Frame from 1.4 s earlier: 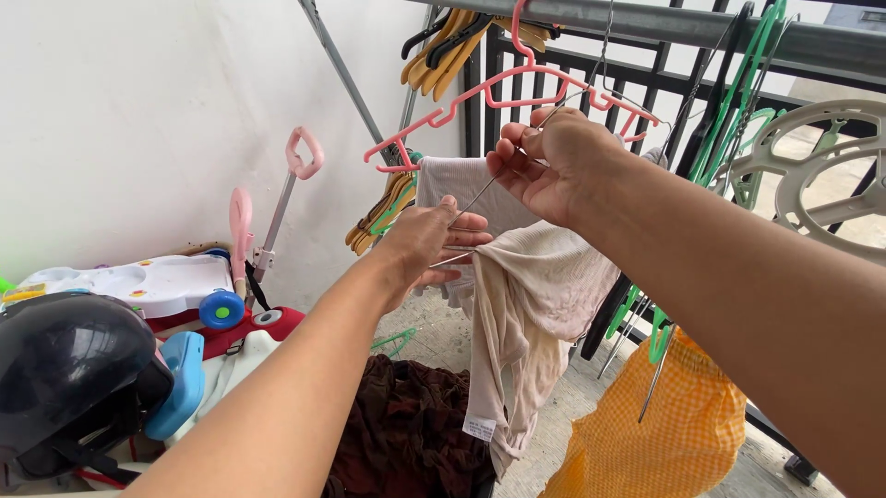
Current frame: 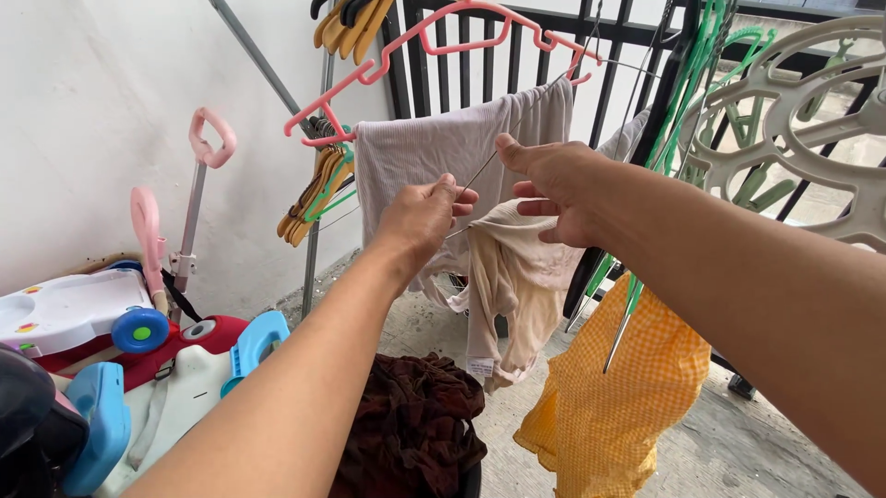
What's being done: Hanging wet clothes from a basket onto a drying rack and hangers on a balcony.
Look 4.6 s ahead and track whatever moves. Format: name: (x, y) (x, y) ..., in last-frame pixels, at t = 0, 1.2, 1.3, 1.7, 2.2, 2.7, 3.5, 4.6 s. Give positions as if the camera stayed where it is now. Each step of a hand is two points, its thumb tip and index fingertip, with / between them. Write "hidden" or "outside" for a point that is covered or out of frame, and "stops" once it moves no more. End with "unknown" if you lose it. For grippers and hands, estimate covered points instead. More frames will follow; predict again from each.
thin wire hanger: (533, 163) (597, 280) stops
beige long-sleeved garment: (515, 284) (592, 339) stops
lavender shirt with yellow checked ruffle: hidden outside outside outside outside outside (316, 483) outside
left hand: (448, 175)/(472, 201) (366, 293)/(379, 288) (356, 333)/(367, 320) (293, 458)/(303, 434) (253, 456)/(271, 442) (292, 458)/(317, 440) (303, 496)/(310, 417) (299, 438)/(313, 434)
right hand: (497, 144)/(517, 169) (514, 301)/(516, 293) (507, 322)/(506, 314) (427, 403)/(431, 390) (352, 455)/(348, 450) outside (326, 423)/(317, 426) outside/(368, 474)

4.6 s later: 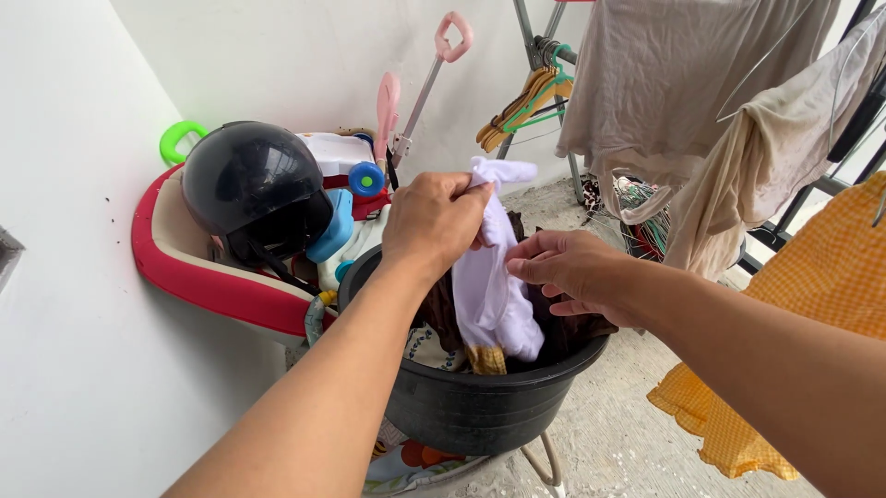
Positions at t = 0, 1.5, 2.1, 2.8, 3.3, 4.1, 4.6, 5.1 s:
lavender shirt with yellow checked ruffle: (491, 277) (573, 305) (657, 381) (616, 312) (585, 301) outside outside outside
left hand: (492, 185)/(491, 204) (580, 297)/(557, 266) (564, 184)/(564, 209) (565, 346)/(550, 329) (582, 212)/(600, 215) (763, 295)/(759, 292) outside outside
right hand: (504, 272)/(507, 270) (586, 225)/(575, 227) (609, 305)/(596, 277) (715, 203)/(685, 193) (660, 218)/(645, 251) outside outside outside

